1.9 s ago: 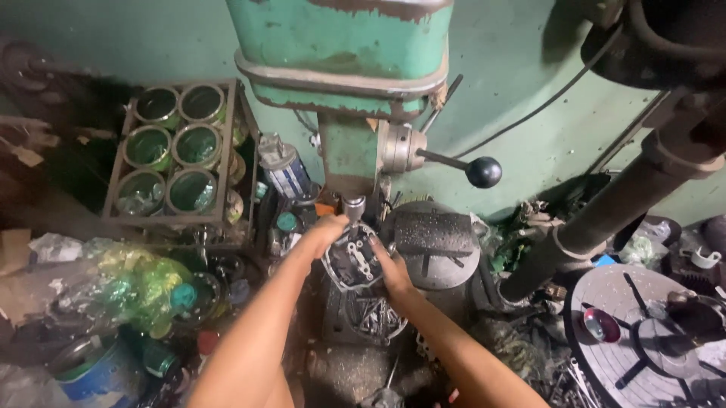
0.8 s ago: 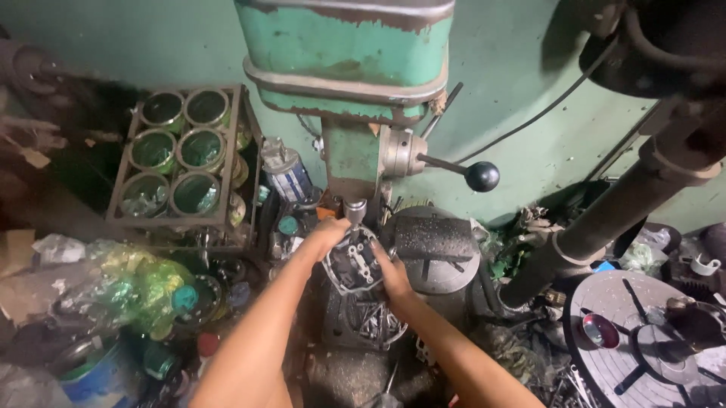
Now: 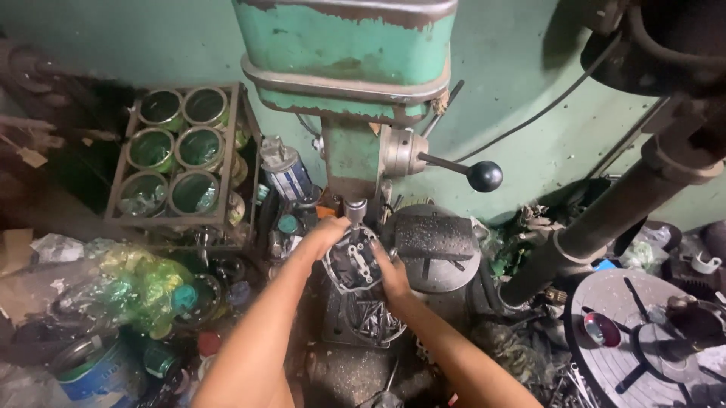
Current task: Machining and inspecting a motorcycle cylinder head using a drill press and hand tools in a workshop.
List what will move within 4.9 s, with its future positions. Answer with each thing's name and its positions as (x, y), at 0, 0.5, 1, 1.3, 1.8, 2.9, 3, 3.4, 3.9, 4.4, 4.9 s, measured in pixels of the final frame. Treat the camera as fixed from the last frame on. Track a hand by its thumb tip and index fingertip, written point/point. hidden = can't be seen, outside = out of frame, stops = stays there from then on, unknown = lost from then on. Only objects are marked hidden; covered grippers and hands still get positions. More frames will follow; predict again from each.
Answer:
left hand: (355, 217)/(346, 227) (356, 219)/(348, 233) (355, 218)/(346, 231) (361, 225)/(348, 227) (356, 228)/(345, 228) (355, 219)/(345, 228) (354, 220)/(344, 229) (357, 218)/(346, 227) (359, 215)/(348, 225) (360, 219)/(346, 224) (291, 100)/(297, 104)
right hand: (362, 235)/(381, 252) (355, 236)/(376, 253) (356, 235)/(374, 254) (363, 234)/(379, 253) (362, 232)/(379, 252) (358, 236)/(379, 254) (359, 236)/(379, 254) (365, 236)/(381, 252) (364, 233)/(383, 252) (364, 237)/(380, 252) (376, 244)/(388, 256)

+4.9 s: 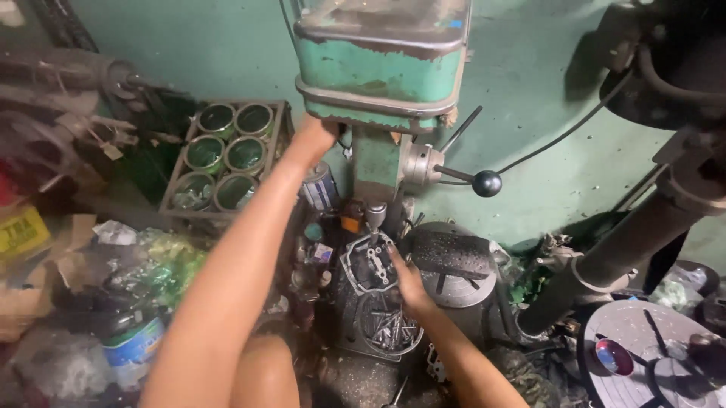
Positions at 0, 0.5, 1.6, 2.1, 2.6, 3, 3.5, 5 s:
aluminum motorcycle cylinder head: (370, 264) (375, 261) (369, 268) (370, 262) (374, 264) (365, 295) (390, 335) (436, 395)
hammer with metal handle: hidden hidden (397, 321) (358, 292) (290, 277) (389, 320) outside hidden
left hand: (327, 116)/(332, 119) (361, 215)/(359, 230) (350, 261)/(364, 257) (351, 259)/(365, 265) (363, 266)/(373, 270) (347, 287)/(364, 287) (373, 352)/(389, 316) outside/(439, 371)
right hand: (391, 249)/(402, 264) (397, 250)/(410, 265) (406, 300)/(378, 301) (362, 285)/(348, 281) (384, 260)/(388, 271) (392, 319)/(384, 303) (433, 339)/(386, 319) (466, 386)/(450, 357)

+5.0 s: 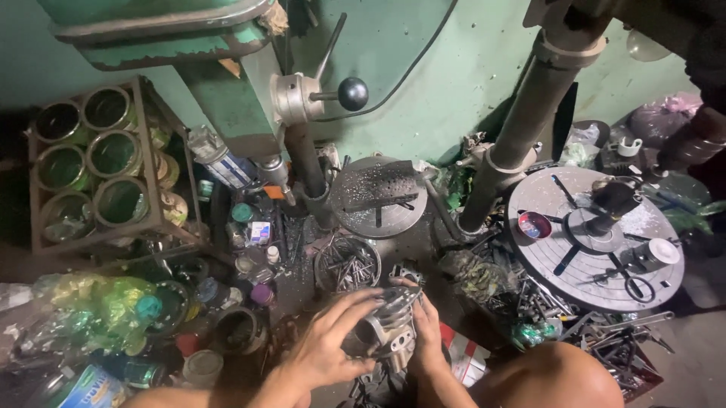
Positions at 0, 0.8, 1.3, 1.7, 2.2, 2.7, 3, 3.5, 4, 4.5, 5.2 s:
aluminum motorcycle cylinder head: (383, 323) (381, 325) (391, 331) (389, 330) (387, 328) (389, 330) (389, 329) (390, 331) (398, 332) (399, 330) (348, 327)
left hand: (382, 366)/(378, 301) (378, 365)/(375, 303) (387, 381)/(381, 315) (387, 372)/(374, 309) (384, 371)/(379, 303) (387, 372)/(377, 303) (386, 372)/(375, 309) (378, 374)/(377, 320) (381, 389)/(387, 315) (383, 389)/(389, 321) (318, 291)/(329, 294)
right hand: (410, 304)/(392, 283) (408, 306)/(393, 284) (422, 329)/(404, 285) (420, 325)/(404, 285) (419, 317)/(403, 284) (421, 317)/(404, 285) (422, 321)/(408, 287) (422, 320)/(406, 293) (434, 344)/(418, 294) (428, 340)/(417, 291) (409, 291)/(351, 301)

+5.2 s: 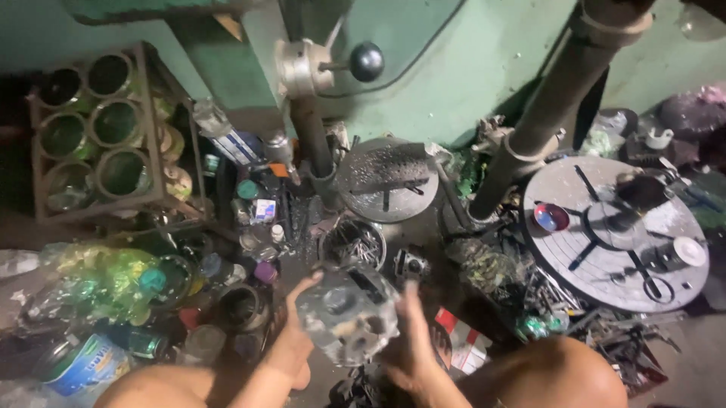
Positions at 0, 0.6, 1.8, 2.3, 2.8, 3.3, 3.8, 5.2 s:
aluminum motorcycle cylinder head: (348, 314) (402, 295) (380, 304) (343, 322) (345, 317) (340, 316) (342, 322) (343, 326)
left hand: (319, 275)/(331, 279) (393, 342)/(390, 302) (386, 366)/(338, 268) (342, 376)/(351, 282) (330, 384)/(380, 296) (335, 374)/(386, 300) (340, 371)/(388, 307) (337, 376)/(387, 306)
right hand: (414, 282)/(353, 288) (446, 296)/(402, 280) (396, 337)/(422, 288) (364, 337)/(368, 300) (359, 339)/(361, 319) (371, 341)/(384, 330) (365, 348)/(382, 328) (364, 349)/(376, 333)

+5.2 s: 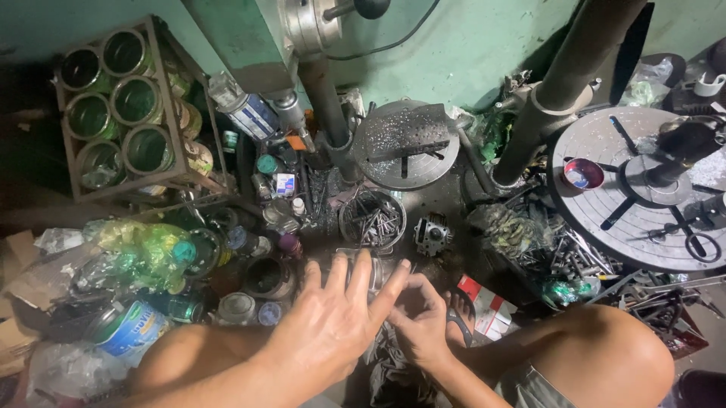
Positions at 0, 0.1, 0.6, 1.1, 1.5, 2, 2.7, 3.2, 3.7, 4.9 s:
aluminum motorcycle cylinder head: (361, 283) (360, 283) (360, 284) (367, 291) (369, 287) (369, 294) (374, 304) (362, 300) (363, 301) (380, 282)
small engine valve: hidden hidden hidden hidden hidden (392, 290) (373, 300) (359, 292) (359, 293) (393, 275)
left hand: (357, 330)/(404, 260) (357, 328)/(403, 261) (352, 333)/(403, 265) (375, 333)/(419, 277) (359, 340)/(413, 265) (373, 353)/(344, 264) (372, 363)/(337, 274) (363, 354)/(322, 270) (367, 351)/(336, 278) (377, 327)/(335, 243)
right hand: (384, 306)/(395, 291) (384, 307)/(399, 292) (384, 310)/(398, 292) (402, 284)/(407, 274) (400, 289)/(405, 278) (409, 330)/(413, 305) (417, 275)/(410, 261) (393, 290)/(388, 274) (392, 284)/(380, 271) (398, 278)/(393, 264)

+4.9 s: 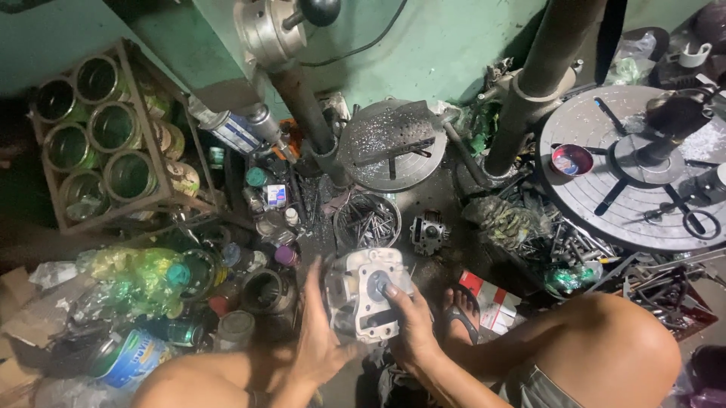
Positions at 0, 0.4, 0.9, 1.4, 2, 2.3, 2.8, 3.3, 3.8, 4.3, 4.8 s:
aluminum motorcycle cylinder head: (370, 295) (378, 289) (349, 288) (338, 287) (302, 275) (298, 274) (280, 280) (293, 279) (304, 282) (296, 282) (309, 284)
gray cloth rag: (397, 380) (397, 380) (397, 380) (397, 380) (397, 380) (397, 380) (374, 367) (251, 310) (319, 317) (346, 353) (355, 371)
small engine valve: (378, 290) (375, 295) (341, 288) (360, 280) (399, 164) stops
left hand: (367, 346)/(319, 260) (364, 315)/(342, 278) (333, 298)/(317, 277) (331, 293)/(312, 279) (288, 284)/(279, 277) (283, 283)/(276, 269) (264, 292)/(253, 275) (289, 294)/(269, 283) (316, 304)/(276, 282) (283, 299)/(261, 280) (292, 301)/(289, 278)
right hand: (389, 288)/(385, 272) (393, 292)/(411, 268) (371, 295)/(407, 254) (374, 299)/(367, 293) (383, 200)/(395, 172) (395, 290)/(405, 279) (383, 338)/(389, 342) (330, 290)/(323, 271) (331, 282)/(333, 268) (352, 310)/(348, 302) (350, 304)/(348, 259)

